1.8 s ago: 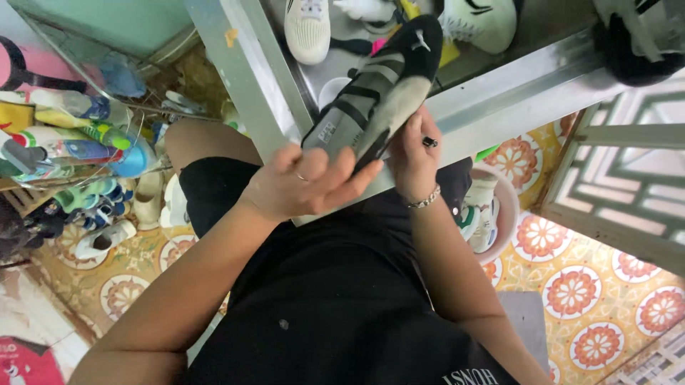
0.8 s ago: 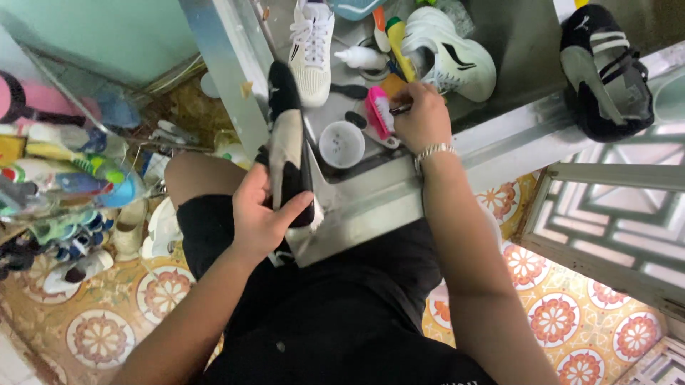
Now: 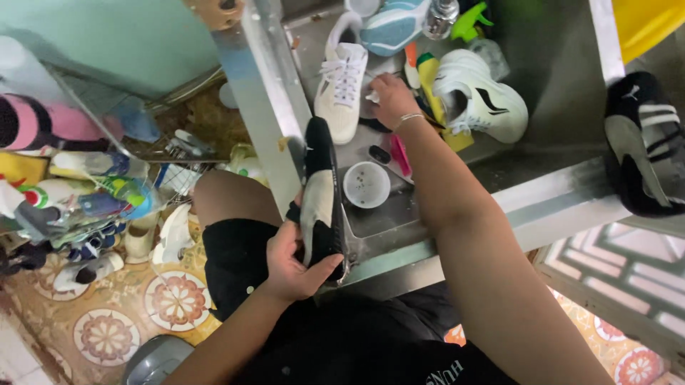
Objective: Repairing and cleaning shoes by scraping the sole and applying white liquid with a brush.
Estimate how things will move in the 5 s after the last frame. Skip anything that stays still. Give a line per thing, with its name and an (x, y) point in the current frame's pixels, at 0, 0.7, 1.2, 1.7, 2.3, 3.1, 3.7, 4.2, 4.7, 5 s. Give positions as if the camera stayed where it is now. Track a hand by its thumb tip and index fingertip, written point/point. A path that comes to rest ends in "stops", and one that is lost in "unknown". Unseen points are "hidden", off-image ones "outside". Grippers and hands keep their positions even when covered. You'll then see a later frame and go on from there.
black Puma shoe with straps: (320, 198) (356, 204) (405, 215) (385, 201) (393, 210) (386, 204) (361, 232) (344, 228) stops
white squeeze bottle: (377, 96) (497, 201) (410, 266) (398, 269) (410, 259) (410, 252) (445, 267) (401, 283) (401, 276) (395, 281)
small clear bottle cap: hidden hidden hidden hidden (510, 222) (482, 225) stops
left hand: (336, 258)/(305, 195) (355, 250)/(349, 231) (401, 292)/(391, 243) (386, 270)/(386, 236) (413, 285)/(405, 242) (411, 279)/(401, 235) (364, 288)/(349, 221) (359, 296)/(347, 223) (357, 301)/(348, 227) (356, 302)/(345, 226)
right hand: (369, 109)/(372, 92) (475, 201)/(497, 196) (403, 261)/(417, 256) (422, 292)/(402, 282) (500, 221)/(516, 198) (451, 274)/(500, 255) (427, 280)/(462, 244) (395, 288)/(410, 261) (396, 281)/(409, 254) (395, 285)/(405, 257)

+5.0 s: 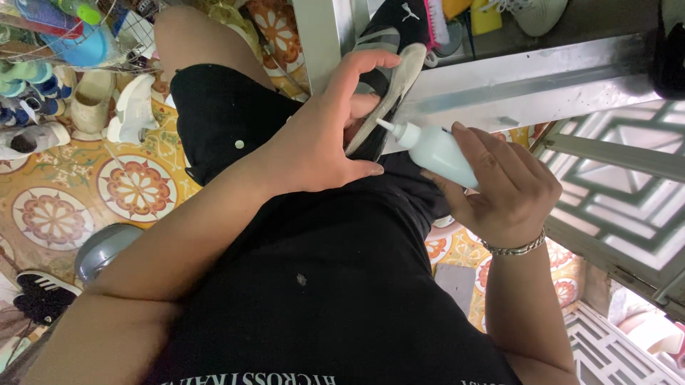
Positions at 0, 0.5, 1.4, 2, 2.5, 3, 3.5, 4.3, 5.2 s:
black Puma shoe with straps: (383, 73) (394, 80) (377, 39) (406, 42) (389, 55) (415, 62) (383, 39) (371, 46) (353, 24)
white squeeze bottle: (439, 153) (468, 132) (678, 122) (659, 144) (656, 137) stops
small clear bottle cap: (507, 122) (507, 122) (507, 122) (507, 122) (520, 159) (476, 17) hidden hidden hidden
left hand: (381, 175)/(395, 63) (375, 184)/(396, 73) (374, 152)/(363, 120) (373, 119)/(401, 64) (382, 105)/(396, 84) (382, 111)/(409, 93) (361, 103)/(384, 71) (350, 113)/(356, 109) (341, 89)/(352, 68)
right hand: (429, 163)/(457, 125) (445, 146)/(488, 106) (652, 121)/outside (610, 132)/(676, 139) (531, 160)/(545, 156) (491, 22)/(495, 16) outside outside outside

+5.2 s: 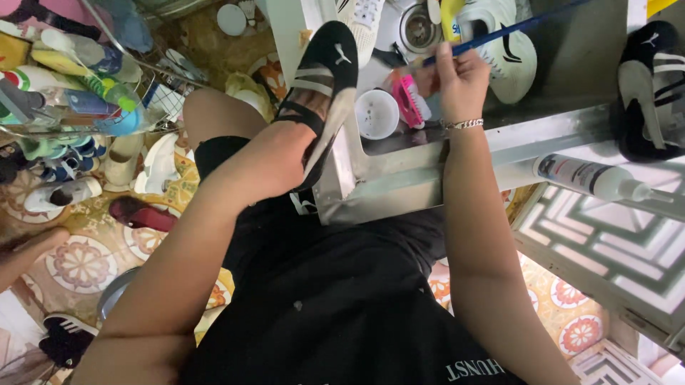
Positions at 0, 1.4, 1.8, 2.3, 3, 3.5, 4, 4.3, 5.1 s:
black Puma shoe with straps: (319, 102) (347, 131) (348, 133) (350, 131) stops
blue paintbrush with orange bristles: (471, 45) (441, 160) (451, 156) (447, 161) (452, 159) (452, 159) (446, 159) (452, 157) (455, 163)
left hand: (312, 150)/(321, 133) (328, 172)/(338, 149) (327, 169)/(341, 148) (329, 169)/(339, 151) (330, 170)/(340, 151) stops
right hand: (442, 48)/(433, 57) (426, 147)/(448, 152) (432, 142)/(450, 146) (426, 144)/(446, 148) (428, 143)/(448, 148) (428, 143)/(445, 151) (425, 142)/(441, 149) (430, 140)/(447, 147) (441, 142)/(452, 150)

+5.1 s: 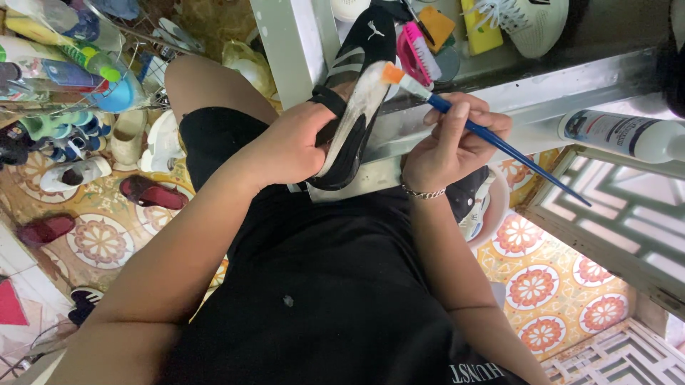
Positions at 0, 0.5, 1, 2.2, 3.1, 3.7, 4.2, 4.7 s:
blue paintbrush with orange bristles: (476, 128) (460, 130) (452, 140) (433, 143) (456, 137) (458, 138) (477, 137) (473, 135)
right hand: (459, 104)/(473, 113) (441, 116)/(456, 124) (427, 125)/(447, 125) (407, 142)/(426, 135) (442, 118)/(458, 126) (453, 119)/(465, 125) (468, 116)/(471, 124) (458, 112)/(466, 120)

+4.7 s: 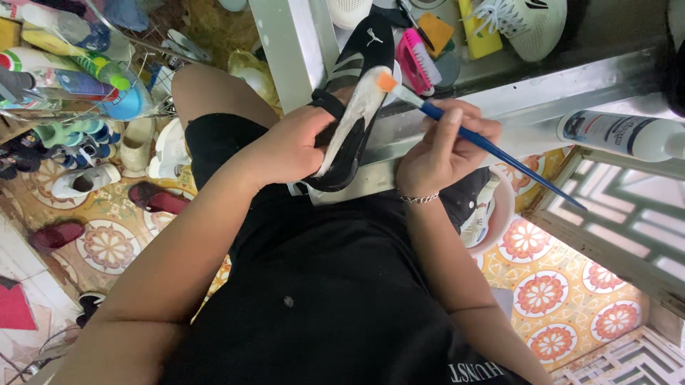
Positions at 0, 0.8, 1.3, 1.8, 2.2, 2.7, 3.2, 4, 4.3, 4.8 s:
black Puma shoe with straps: (352, 102) (353, 104) (356, 104) (355, 105) (353, 104) (324, 84) (327, 83) (334, 88) (338, 87) (326, 100)
blue paintbrush with orange bristles: (471, 136) (469, 145) (462, 142) (473, 139) (469, 141) (484, 104) (452, 114) (554, 232) (580, 233) (578, 174)
left hand: (333, 148)/(351, 121) (337, 149)/(349, 126) (336, 150)/(347, 126) (332, 150)/(340, 132) (332, 152)/(346, 127) (310, 149)/(342, 98) (321, 156)/(321, 154) (311, 159)/(330, 146) (338, 165)/(342, 145) (363, 163)/(352, 86)
right hand: (456, 113)/(464, 121) (450, 123)/(464, 132) (453, 125)/(466, 133) (457, 119)/(467, 126) (455, 118)/(466, 127) (474, 85)/(481, 87) (401, 91)/(424, 101) (575, 236)/(566, 212) (625, 204)/(661, 191) (574, 129)/(634, 116)

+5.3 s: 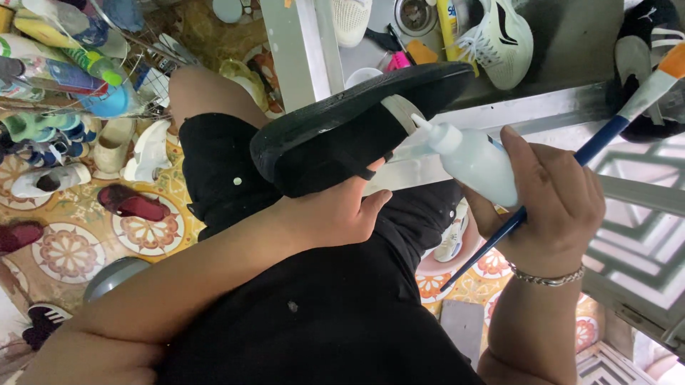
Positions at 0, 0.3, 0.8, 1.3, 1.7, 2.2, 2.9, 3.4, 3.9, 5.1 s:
black Puma shoe with straps: (353, 126) (352, 126) (353, 124) (384, 111) (386, 109) (388, 114) (389, 113) (372, 100) (361, 114) (354, 116)
white squeeze bottle: (477, 163) (479, 160) (479, 166) (483, 160) (482, 156) (480, 154) (467, 159) (582, 164) (593, 170) (585, 157)
blue paintbrush with orange bristles: (573, 166) (572, 167) (572, 170) (567, 171) (567, 165) (568, 164) (555, 162) (557, 203) (555, 201) (456, 187)
left hand: (386, 194)/(390, 157) (384, 191)/(386, 159) (387, 194)/(388, 153) (397, 210)/(405, 101) (395, 209)/(400, 102) (401, 214)/(407, 105) (400, 215)/(404, 105) (358, 160)/(374, 86) (353, 160)/(366, 100) (355, 171)/(355, 108)
right hand: (461, 168)/(509, 129) (474, 165)/(511, 127) (475, 171)/(507, 134) (464, 169)/(513, 131) (472, 164)/(514, 126) (473, 164)/(512, 123) (460, 170)/(497, 130) (550, 153)/(606, 146) (559, 163)/(604, 169) (438, 158)/(451, 169)

